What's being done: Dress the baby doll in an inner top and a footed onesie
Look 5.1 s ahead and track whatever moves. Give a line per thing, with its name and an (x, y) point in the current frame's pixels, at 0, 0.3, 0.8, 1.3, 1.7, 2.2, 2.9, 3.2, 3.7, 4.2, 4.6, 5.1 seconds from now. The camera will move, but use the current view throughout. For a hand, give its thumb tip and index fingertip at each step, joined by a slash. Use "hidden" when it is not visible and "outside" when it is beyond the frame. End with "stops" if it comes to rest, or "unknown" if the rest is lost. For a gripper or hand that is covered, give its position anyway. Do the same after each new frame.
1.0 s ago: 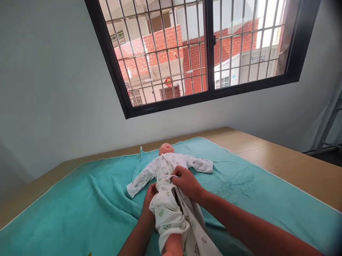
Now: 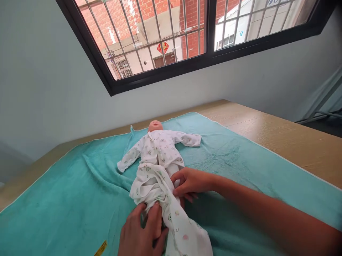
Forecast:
white printed baby pants: (168, 203) (165, 202) (165, 205) (171, 210) (167, 205) (169, 201) (174, 202) (165, 188) (168, 175) (171, 185) (169, 188) (167, 180)
baby doll: (159, 160) (158, 159) (161, 152) stops
left hand: (158, 226)/(157, 205) (128, 222)/(133, 209) (124, 235)/(131, 221) (156, 176)/(159, 165) (149, 169)/(145, 175) (150, 170)/(150, 169) (167, 166)/(164, 160) (160, 156)/(165, 154) (166, 152)/(172, 151) (163, 148)/(171, 146) (170, 164)/(176, 164) (168, 163)/(176, 164)
right hand: (174, 195)/(170, 194) (174, 193)/(174, 191) (159, 178)/(156, 171) (157, 184)/(162, 183) (158, 179)/(164, 179) (166, 163)/(161, 170) (166, 167)/(161, 167) (169, 188)/(161, 182) (172, 154)/(165, 158) (174, 162)/(166, 165) (173, 153)/(164, 157) (173, 167)/(163, 163)

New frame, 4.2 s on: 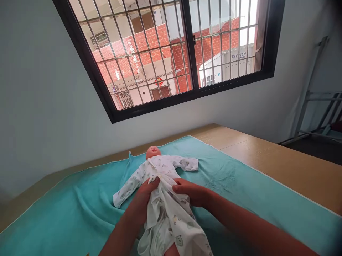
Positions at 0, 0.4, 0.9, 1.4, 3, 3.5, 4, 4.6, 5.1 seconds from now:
white printed baby pants: (171, 217) (169, 221) (167, 211) (164, 221) (193, 235) (198, 236) (191, 245) outside outside
left hand: (162, 175)/(169, 172) (169, 192)/(175, 192) (167, 191)/(175, 191) (160, 180)/(169, 179) (184, 253)/(185, 224) (181, 238)/(185, 235) (184, 249)/(184, 248) outside (181, 251)/(183, 252)
right hand: (172, 190)/(165, 194) (171, 180)/(163, 185) (172, 195)/(162, 192) (169, 206)/(156, 199) unknown

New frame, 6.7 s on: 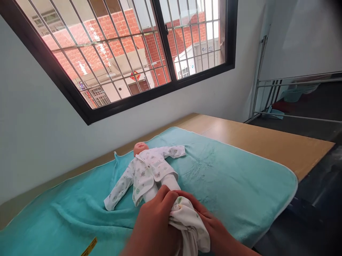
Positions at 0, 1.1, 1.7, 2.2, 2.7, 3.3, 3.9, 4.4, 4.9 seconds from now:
white printed baby pants: (188, 224) (176, 228) (179, 226) (180, 220) (180, 221) (180, 214) (172, 200) (174, 199) (172, 193)
white printed baby top: (150, 167) (150, 167) (150, 167) (150, 167) (150, 167) (150, 167) (150, 167) (150, 167) (148, 153)
left hand: (175, 211)/(181, 207) (180, 208)/(184, 190) (180, 213)/(184, 186) (181, 208)/(180, 182) (178, 207)/(178, 199) (167, 182)/(171, 183) (159, 171)/(160, 167) (161, 174)/(166, 163) (158, 175)/(157, 159)
right hand: (187, 204)/(175, 194) (185, 210)/(178, 191) (189, 204)/(182, 186) (187, 188)/(181, 183) (187, 194)/(186, 191) (180, 184)/(184, 186) (167, 163)/(170, 165) (166, 163)/(163, 161) (164, 157)/(165, 160)

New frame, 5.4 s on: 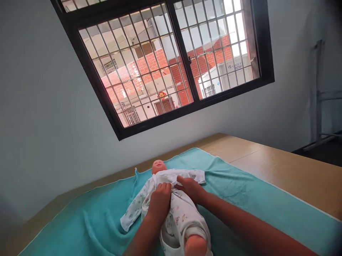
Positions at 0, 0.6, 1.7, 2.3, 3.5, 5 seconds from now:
white printed baby pants: (183, 217) (184, 227) (187, 243) (186, 239) (178, 223) (176, 222)
white printed baby top: (163, 178) (160, 178) (156, 175) stops
left hand: (167, 191)/(171, 192) (149, 210)/(148, 203) (163, 225)/(167, 226) (163, 231)/(160, 236) (153, 187)/(154, 188) (152, 188)/(153, 186)
right hand: (175, 186)/(179, 187) (178, 180)/(182, 189) (179, 203)/(179, 198) (179, 204)/(178, 202) (180, 183)/(179, 183) (166, 180)/(168, 180)

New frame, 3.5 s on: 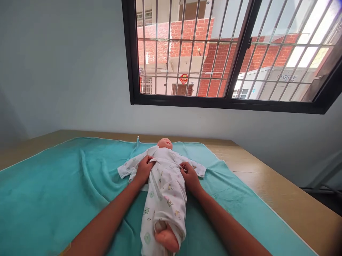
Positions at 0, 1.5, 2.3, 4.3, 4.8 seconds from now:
white printed baby pants: (166, 199) (164, 197) (164, 194) (166, 181) (165, 180)
baby doll: (166, 167) (166, 167) (166, 167) (166, 167) (166, 158)
right hand: (181, 169)/(180, 168) (169, 160)/(170, 161) (167, 158)/(163, 155) (175, 156)/(174, 163) (177, 156)/(175, 161)

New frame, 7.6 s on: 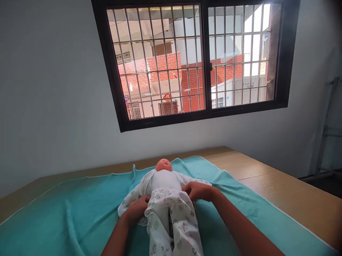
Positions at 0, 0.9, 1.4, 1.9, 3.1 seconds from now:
white printed baby pants: (173, 220) (179, 212) (174, 219) (182, 224) (176, 230)
right hand: (188, 205)/(185, 203) (181, 183)/(180, 183) (179, 186)/(183, 183) (182, 180)/(184, 181) (176, 179)/(177, 182)

